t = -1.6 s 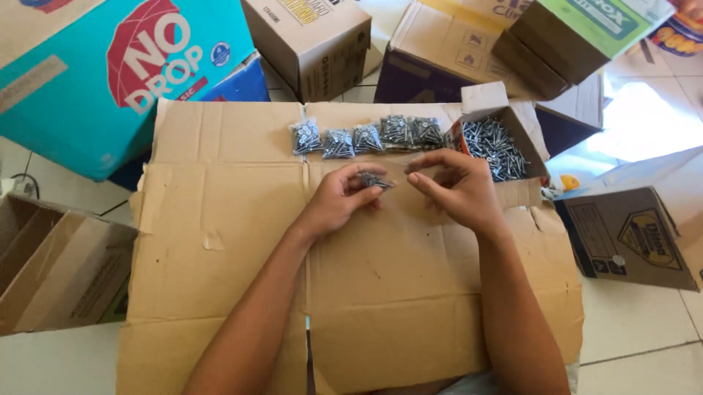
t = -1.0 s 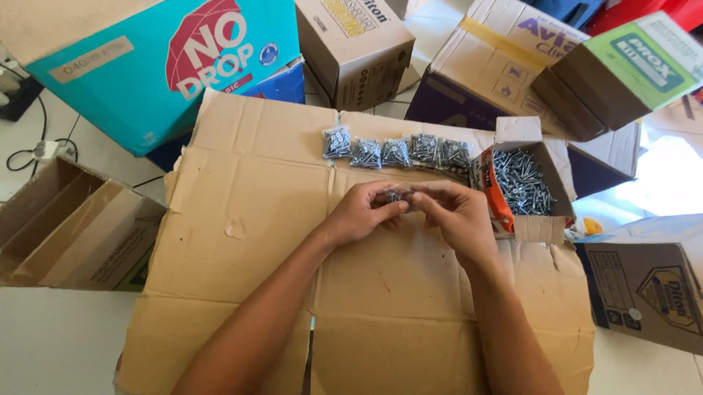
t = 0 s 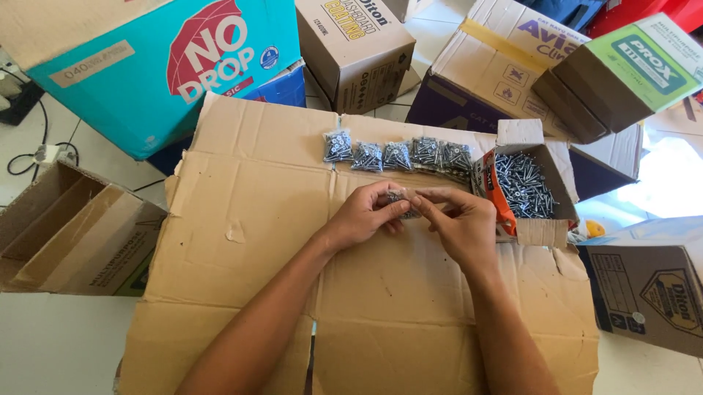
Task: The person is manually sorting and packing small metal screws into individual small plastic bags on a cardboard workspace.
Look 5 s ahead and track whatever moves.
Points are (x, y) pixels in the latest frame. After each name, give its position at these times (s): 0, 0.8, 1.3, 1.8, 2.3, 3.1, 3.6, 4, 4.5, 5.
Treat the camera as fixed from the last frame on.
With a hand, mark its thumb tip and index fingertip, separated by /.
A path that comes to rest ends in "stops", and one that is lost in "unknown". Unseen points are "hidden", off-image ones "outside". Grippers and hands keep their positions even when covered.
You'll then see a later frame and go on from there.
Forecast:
small clear plastic bag of screws: (399, 202) (398, 200) (397, 197) (396, 199) (397, 202) (398, 201) (403, 204) (397, 200) (395, 201) (412, 212)
left hand: (410, 204)/(412, 198) (403, 197)/(405, 180) (402, 197)/(405, 190) (407, 206)/(411, 191) (407, 201)/(410, 197) (405, 205)/(410, 192) (403, 201)/(403, 194) (404, 206)/(406, 193) (413, 212)/(411, 197) (411, 216)/(417, 210)
right hand: (409, 198)/(416, 188) (408, 206)/(417, 183) (414, 203)/(416, 186) (410, 197)/(426, 191) (414, 199)/(423, 188) (415, 200)/(415, 188) (423, 194)/(425, 191) (409, 210)/(404, 201) (404, 199)/(404, 196) (426, 191)/(432, 191)

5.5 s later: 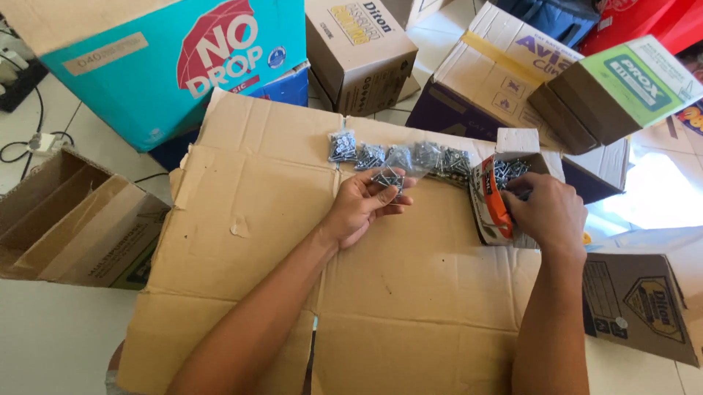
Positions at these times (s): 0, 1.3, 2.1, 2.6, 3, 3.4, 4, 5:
small clear plastic bag of screws: (390, 177) (396, 184) (406, 192) (397, 190) (389, 187) (386, 190) (392, 184) (392, 177)
left hand: (396, 190)/(401, 174) (395, 200)/(406, 175) (410, 204)/(417, 187) (407, 199)/(410, 177) (402, 195)/(404, 175) (401, 194)/(403, 174) (402, 192)/(403, 177) (396, 191)/(397, 173)
right hand: (506, 193)/(509, 193) (509, 192)/(516, 188) (461, 168)/(457, 175) (401, 179)/(401, 171) (391, 176)/(388, 166) (380, 170)/(391, 167) (400, 161)/(405, 156) (504, 188)/(502, 188)

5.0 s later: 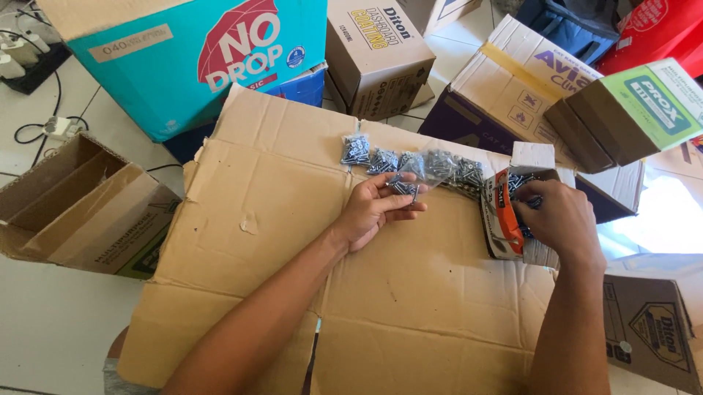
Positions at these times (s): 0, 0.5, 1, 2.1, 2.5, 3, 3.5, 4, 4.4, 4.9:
small clear plastic bag of screws: (408, 184) (409, 189) (418, 200) (416, 210) stops
left hand: (410, 198)/(412, 180) (413, 199)/(416, 179) (422, 216)/(429, 194) (415, 204)/(419, 202) (416, 204)/(422, 195) (422, 226)/(427, 194) (421, 223)/(426, 190) (422, 226)/(428, 192) stops
right hand: (518, 203)/(516, 202) (527, 196)/(524, 192) (479, 192)/(480, 186) (471, 202)/(464, 201) (449, 227)/(445, 212) (455, 218)/(447, 206) (443, 218)/(449, 209) (446, 217)/(453, 211) (445, 233)/(450, 227) (432, 226)/(438, 205)

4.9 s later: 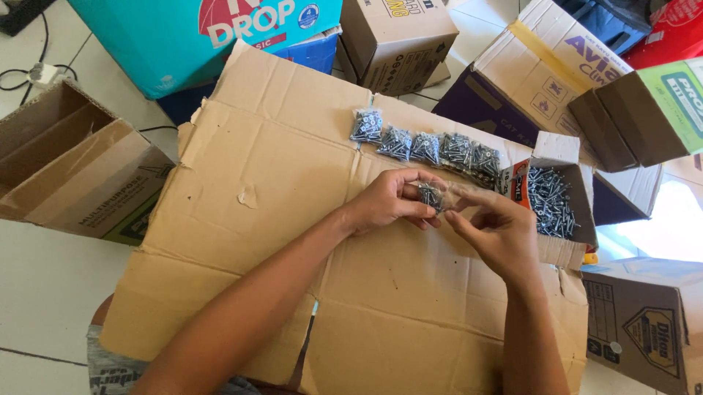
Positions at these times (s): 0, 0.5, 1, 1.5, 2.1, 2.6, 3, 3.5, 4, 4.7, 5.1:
small clear plastic bag of screws: (434, 197) (433, 203) (436, 202) (434, 200) (435, 197) (433, 198) (430, 198) (430, 201) (434, 197) (423, 176) (423, 182)
left hand: (433, 214)/(443, 183) (433, 218)/(447, 188) (435, 217)/(446, 183) (435, 213)/(444, 179) (435, 208)/(443, 178) (430, 220)/(445, 180) (429, 219)/(444, 179) (430, 221)/(448, 181) (436, 217)/(447, 184) (427, 196)/(430, 165) (427, 202)/(435, 169)
right hand: (444, 214)/(454, 193) (444, 219)/(446, 198) (446, 212)/(447, 196) (448, 212)/(453, 201) (473, 198)/(467, 197) (472, 199)/(453, 203) (451, 198)/(440, 205) (449, 202)/(438, 195) (462, 187)/(467, 171) (532, 183)/(534, 185) (553, 168)/(554, 166)

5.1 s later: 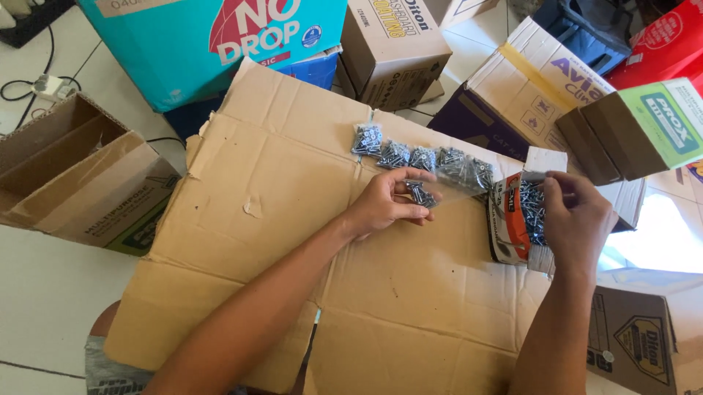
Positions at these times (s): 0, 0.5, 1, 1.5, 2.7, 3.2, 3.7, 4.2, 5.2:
left hand: (427, 211)/(434, 180) (429, 215)/(439, 178) (430, 207)/(436, 174) (429, 205)/(433, 175) (429, 204)/(430, 170) (430, 205)/(431, 168) (431, 203)/(436, 178) (423, 194)/(426, 175) (425, 200)/(421, 181)
right hand: (544, 180)/(545, 178) (479, 180)/(478, 178) (439, 186)/(437, 175) (433, 181)/(431, 172) (439, 171)/(431, 166) (437, 173)/(433, 171) (448, 174)/(438, 171) (541, 170)/(544, 167) (535, 198)/(538, 199)

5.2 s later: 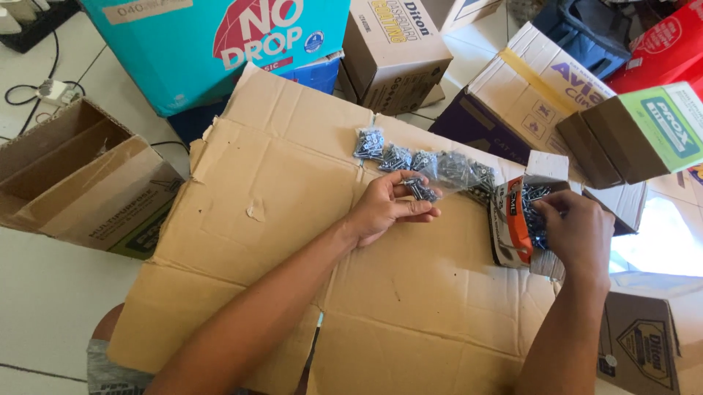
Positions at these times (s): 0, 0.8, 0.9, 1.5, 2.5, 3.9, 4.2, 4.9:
small clear plastic bag of screws: (423, 188) (431, 201) (430, 202) (428, 204) (430, 208) stops
left hand: (428, 205)/(424, 186) (435, 220)/(436, 195) (436, 222)/(437, 196) (435, 224)/(439, 195) (433, 236)/(442, 198) (438, 234)/(447, 206) (438, 234)/(449, 206) (437, 233)/(446, 195)
right hand: (538, 203)/(541, 204) (496, 186)/(471, 198) (483, 188)/(449, 202) (462, 196)/(439, 203) (525, 217)/(527, 209) (494, 209)/(483, 212) (466, 233)/(458, 221) (461, 218)/(457, 205)

